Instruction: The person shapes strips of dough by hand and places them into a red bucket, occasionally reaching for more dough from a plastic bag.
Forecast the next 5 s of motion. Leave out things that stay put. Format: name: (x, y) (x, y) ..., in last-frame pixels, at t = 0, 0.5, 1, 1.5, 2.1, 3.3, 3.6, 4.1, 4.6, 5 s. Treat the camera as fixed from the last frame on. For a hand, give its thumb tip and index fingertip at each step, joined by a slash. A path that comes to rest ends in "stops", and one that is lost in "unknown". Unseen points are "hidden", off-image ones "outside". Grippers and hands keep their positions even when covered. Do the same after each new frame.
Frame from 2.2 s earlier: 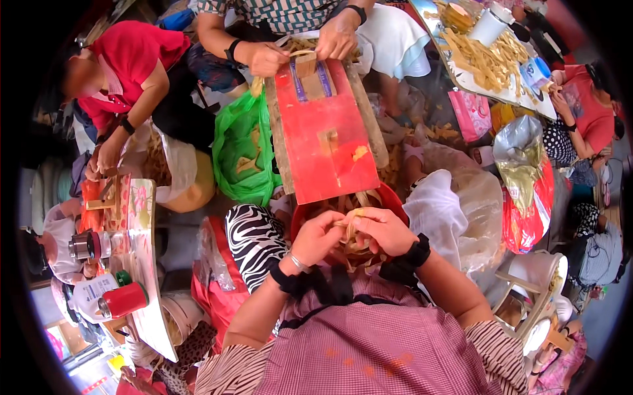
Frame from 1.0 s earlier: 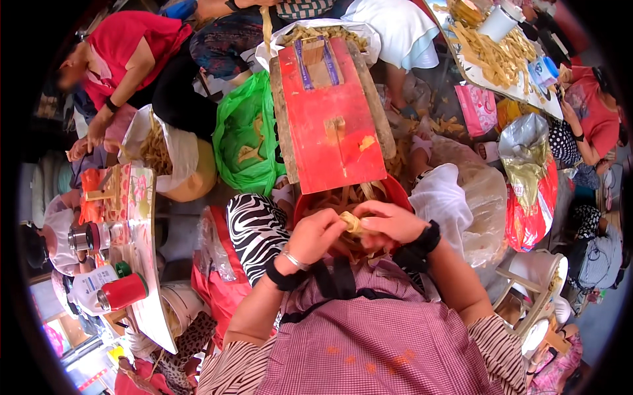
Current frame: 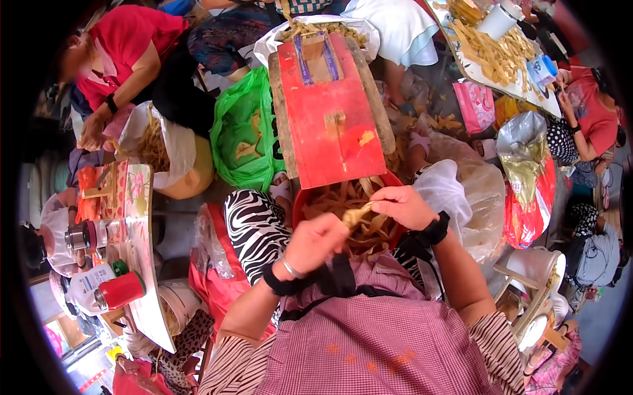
long pale yellow dough strip: (355, 215) (353, 218) (354, 186) (376, 158) (372, 196) (358, 223) (357, 221) (363, 229) (354, 163) (368, 157)
left hand: (346, 229)/(340, 238) (350, 210)/(348, 214) (335, 193)/(329, 193) (321, 172)/(321, 162) (347, 233)/(349, 225) (349, 222)/(345, 215) (347, 227)/(342, 227) (353, 224)/(352, 224) (331, 175)/(325, 175) (332, 180)/(333, 174)
right hand: (374, 210)/(369, 209) (369, 213)/(365, 213) (374, 187)/(370, 184) (375, 153)/(374, 152) (394, 212)/(373, 197) (366, 225)/(355, 222) (369, 225)/(360, 220) (374, 223)/(375, 226) (373, 160)/(373, 160) (380, 157)/(379, 162)

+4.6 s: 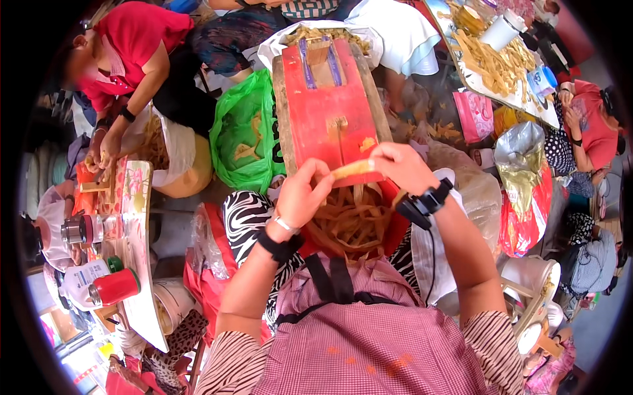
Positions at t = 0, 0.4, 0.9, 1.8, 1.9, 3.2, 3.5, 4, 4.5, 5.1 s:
long pale yellow dough strip: (354, 169) (368, 163) (372, 210) (358, 232) (358, 231) (363, 231) (359, 227) (361, 222) (370, 153) (362, 224)
left hand: (331, 180)/(325, 180) (332, 185)/(333, 178) (348, 242)/(346, 241) (354, 236)/(353, 229) (354, 236)/(352, 229) (347, 239)/(338, 248) (341, 238)/(339, 251) (348, 224)/(341, 223) (327, 179)/(324, 173) (366, 251)/(369, 263)
right hand: (373, 166)/(373, 166) (379, 164)/(378, 168) (380, 229)/(364, 215) (363, 232)/(360, 222) (363, 233)/(360, 222) (389, 226)/(389, 231) (388, 220)/(387, 223) (379, 217)/(379, 222) (376, 151)/(378, 161) (375, 233)/(357, 218)

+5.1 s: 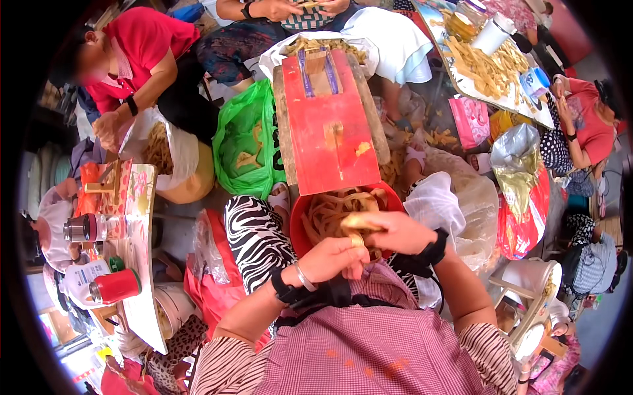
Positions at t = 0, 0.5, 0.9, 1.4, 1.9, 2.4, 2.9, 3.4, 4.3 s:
long pale yellow dough strip: (358, 225) (363, 231) (353, 227) (355, 232) (352, 251) (347, 167) (349, 199) (361, 226) (357, 239)
left hand: (362, 251)/(365, 263) (357, 239)/(357, 229) (345, 229)/(339, 226) (343, 234)/(336, 240) (356, 239)/(353, 239) (328, 176)/(323, 176) (341, 209)/(350, 195) (338, 225)/(348, 228) (348, 234)/(345, 226)
right hand: (371, 234)/(353, 219) (370, 219)/(363, 221) (359, 230)/(356, 221) (369, 230)/(366, 231) (364, 235)/(365, 240) (366, 167)/(366, 167) (358, 206)/(358, 215) (360, 237)/(356, 221) (362, 244)/(352, 240)

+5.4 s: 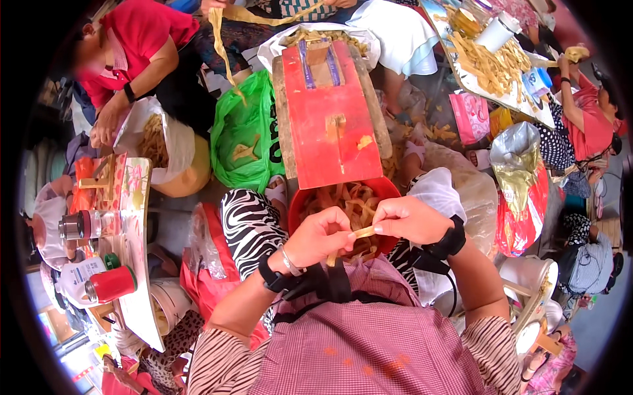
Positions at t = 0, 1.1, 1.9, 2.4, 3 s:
long pale yellow dough strip: (362, 233) (377, 208) (363, 226) (358, 225) (362, 228)
left hand: (355, 237)/(349, 233) (341, 204)/(349, 193) (356, 226)/(356, 215) (351, 223)/(349, 214) (346, 231)/(343, 234)
right hand: (378, 230)/(379, 232) (411, 231)/(401, 228) (367, 213)/(358, 215) (363, 229)/(354, 221) (382, 225)/(380, 226)

